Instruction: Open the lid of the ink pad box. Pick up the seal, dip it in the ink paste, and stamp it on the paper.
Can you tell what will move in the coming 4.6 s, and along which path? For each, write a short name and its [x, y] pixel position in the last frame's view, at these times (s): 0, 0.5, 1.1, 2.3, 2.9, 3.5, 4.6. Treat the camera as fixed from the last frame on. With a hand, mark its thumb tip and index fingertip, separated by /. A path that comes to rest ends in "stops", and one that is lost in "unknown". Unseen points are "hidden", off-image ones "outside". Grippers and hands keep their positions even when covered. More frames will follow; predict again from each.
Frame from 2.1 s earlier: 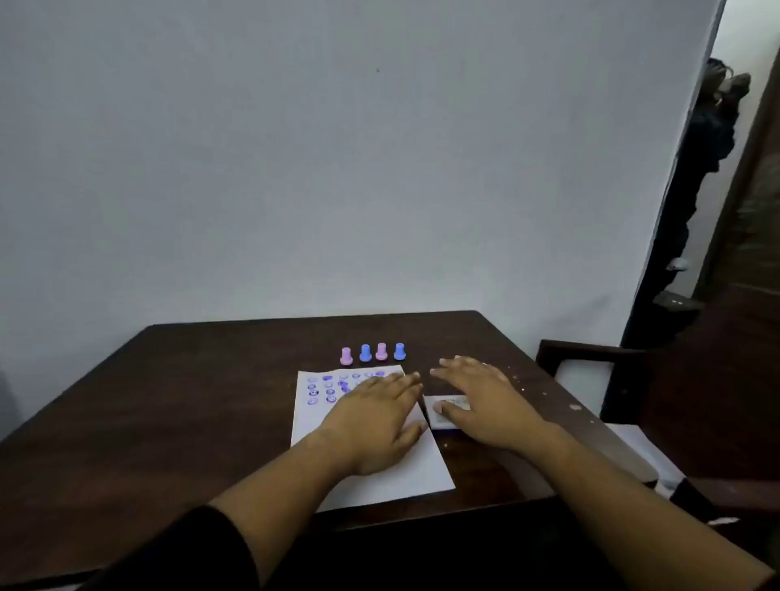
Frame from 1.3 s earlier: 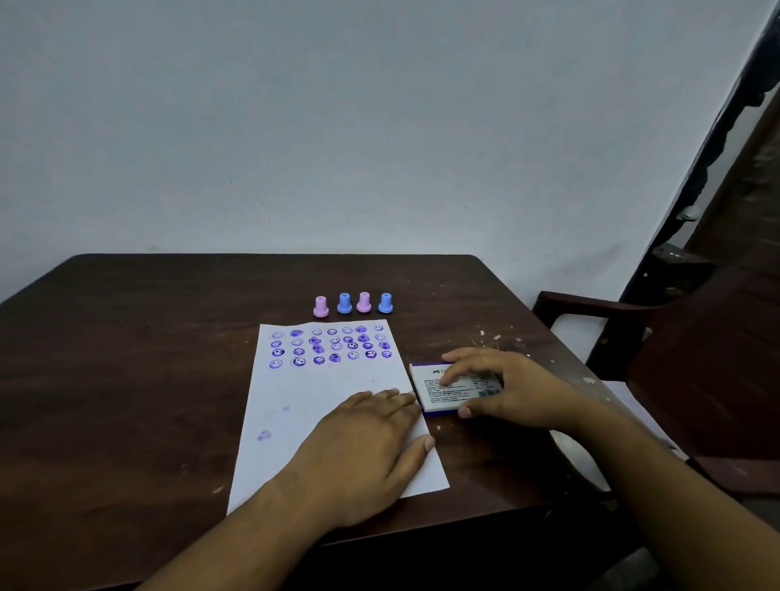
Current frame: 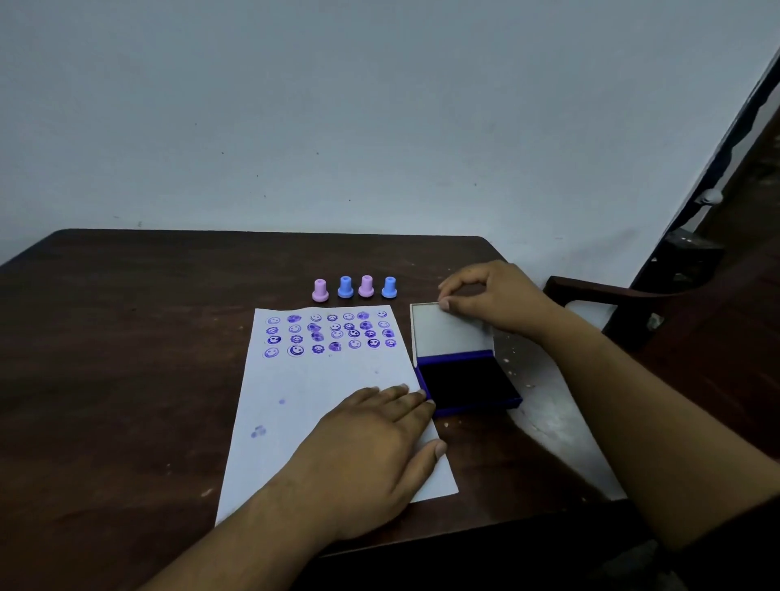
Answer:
small blue stamp: [389, 288] [389, 288] [389, 288] [386, 287] [428, 305] [440, 378] [439, 381]
left hand: [441, 440]/[438, 392] [441, 442]/[437, 392] [441, 442]/[436, 390] [429, 453]/[423, 394] [435, 452]/[426, 388] stops
right hand: [443, 302]/[441, 299] [430, 325]/[428, 324] [425, 308]/[425, 306] [392, 287]/[394, 283] [430, 308]/[440, 300] [442, 382]/[445, 371] [443, 382]/[444, 376]

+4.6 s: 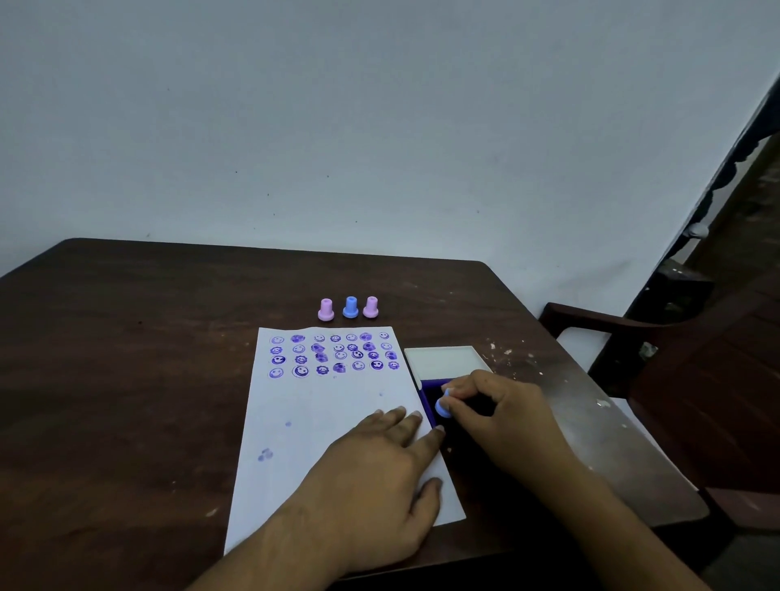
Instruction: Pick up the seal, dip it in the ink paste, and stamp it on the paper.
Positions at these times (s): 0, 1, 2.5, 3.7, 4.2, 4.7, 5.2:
small blue stamp: [445, 406] [374, 336] [273, 387] [333, 314] [393, 295] [389, 308] [388, 307]
left hand: [442, 478]/[449, 409] [431, 465]/[422, 408] [258, 400]/[263, 348] stops
right hand: [448, 406]/[448, 401] [378, 337]/[383, 331] [275, 383]/[275, 381] [338, 313]/[340, 297] [394, 294]/[399, 278] [390, 308]/[391, 293] [366, 308]/[373, 290]

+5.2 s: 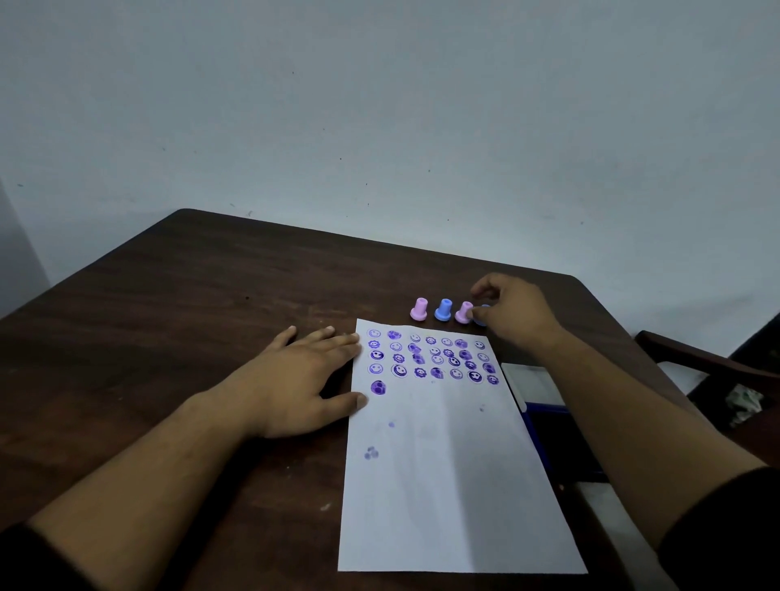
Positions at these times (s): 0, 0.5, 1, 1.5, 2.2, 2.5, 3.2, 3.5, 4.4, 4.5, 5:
small pink stamp: [464, 313] [472, 296] [561, 393] [589, 431] [572, 435] [572, 435] [508, 389] [427, 373] [403, 389] stops
left hand: [364, 394]/[364, 337] [363, 393]/[364, 338] [385, 397]/[387, 341] [439, 496]/[468, 436] [446, 497]/[476, 429] [443, 493]/[474, 429] [390, 371]/[397, 346] [352, 353]/[361, 326] [356, 362]/[360, 330] stops
right hand: [463, 314]/[472, 296] [472, 300]/[478, 293] [561, 395]/[566, 387] [591, 434]/[597, 422] [574, 438]/[576, 428] [577, 439]/[578, 430] [511, 390]/[517, 383] [430, 373]/[436, 366] [404, 385]/[404, 381] stops

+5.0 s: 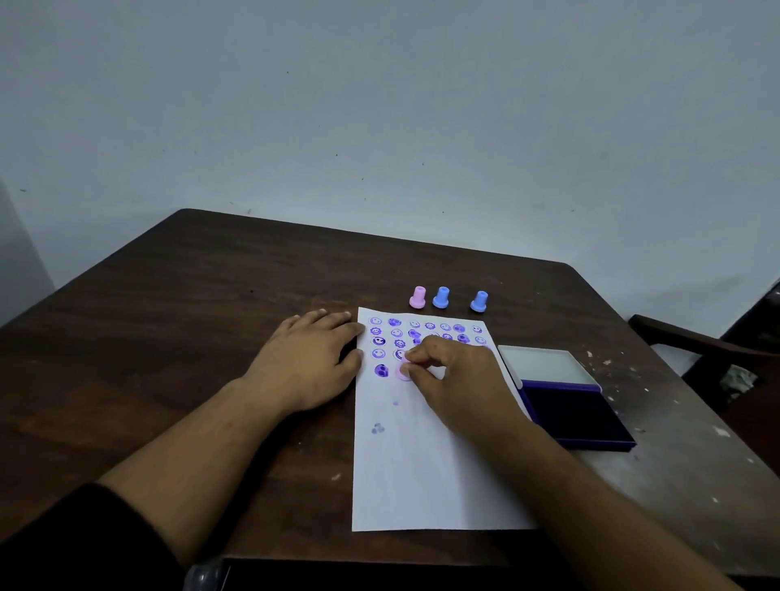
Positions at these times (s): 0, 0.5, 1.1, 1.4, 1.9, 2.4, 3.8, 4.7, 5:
small pink stamp: [406, 369] [431, 315] [468, 284] [462, 299] stops
small blue stamp: [441, 297] [441, 297] [441, 297] [441, 297] [441, 297] [441, 296] [524, 318] [572, 406] [571, 410]
left hand: [359, 346]/[362, 318] [360, 346]/[363, 318] [360, 346]/[363, 317] [360, 346]/[363, 317] [360, 347]/[363, 318] [360, 346]/[363, 317] [419, 373]/[426, 346] [553, 443]/[551, 406] [552, 446]/[551, 408]
right hand: [407, 368]/[407, 364] [437, 317]/[437, 307] [469, 285]/[468, 270] [458, 303]/[460, 279] [455, 302]/[456, 275] [441, 297]/[445, 285] [530, 320]/[537, 314] [576, 408]/[582, 405] [577, 409]/[582, 404]

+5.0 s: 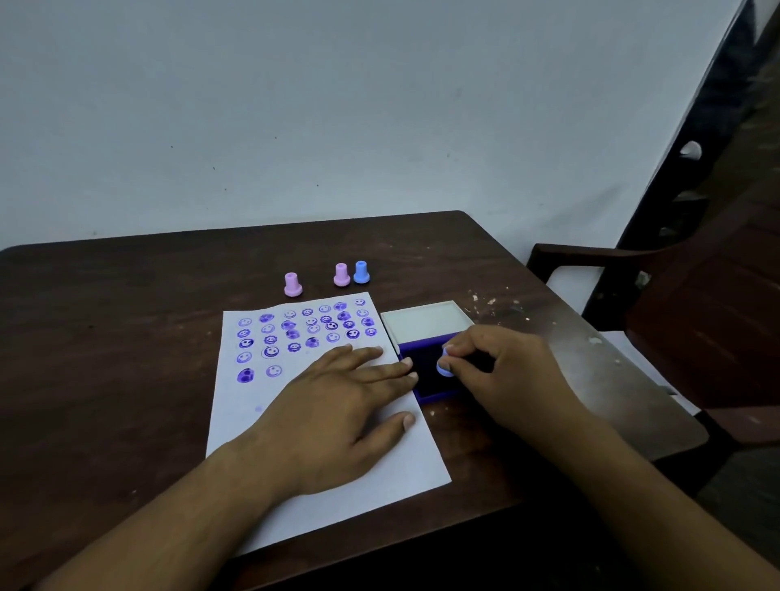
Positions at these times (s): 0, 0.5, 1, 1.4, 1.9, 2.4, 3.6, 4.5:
small blue stamp: [446, 363] [446, 362] [372, 343] [289, 351] [296, 361] [295, 364] [305, 273] [313, 277]
left hand: [409, 412]/[419, 368] [406, 416]/[418, 366] [275, 367]/[290, 324] [229, 385]/[237, 334] stops
right hand: [446, 362]/[449, 356] [446, 363]/[449, 358] [375, 341]/[379, 334] [284, 348]/[289, 342] [291, 356]/[292, 352] [290, 357]/[296, 360] [308, 272]/[303, 255] [309, 278]/[307, 258]

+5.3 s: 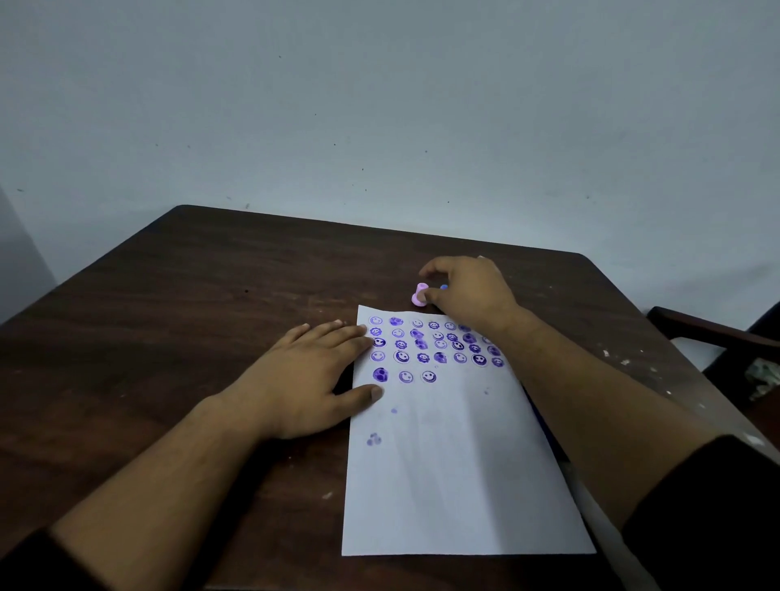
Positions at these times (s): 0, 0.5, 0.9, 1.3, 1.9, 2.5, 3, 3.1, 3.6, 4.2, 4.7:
small pink stamp: [420, 295] [418, 296] [421, 285] [478, 269] [582, 392] [584, 423] [580, 423] [579, 423] [582, 423] [500, 360] [454, 366]
left hand: [378, 382]/[375, 329] [379, 383]/[375, 329] [378, 383]/[375, 330] [383, 378]/[375, 328] [508, 440]/[512, 376] [573, 500]/[565, 419] [578, 499]/[573, 421] [578, 501]/[571, 422] [571, 500]/[564, 417] [425, 386]/[421, 329] [391, 396]/[384, 334]
right hand: [415, 291]/[423, 274] [418, 289]/[420, 287] [422, 279]/[420, 274] [484, 269]/[484, 259] [572, 396]/[583, 376] [579, 425]/[582, 415] [573, 428]/[575, 412] [573, 429]/[576, 414] [578, 430]/[580, 413] [497, 359]/[503, 351] [451, 362]/[454, 357]

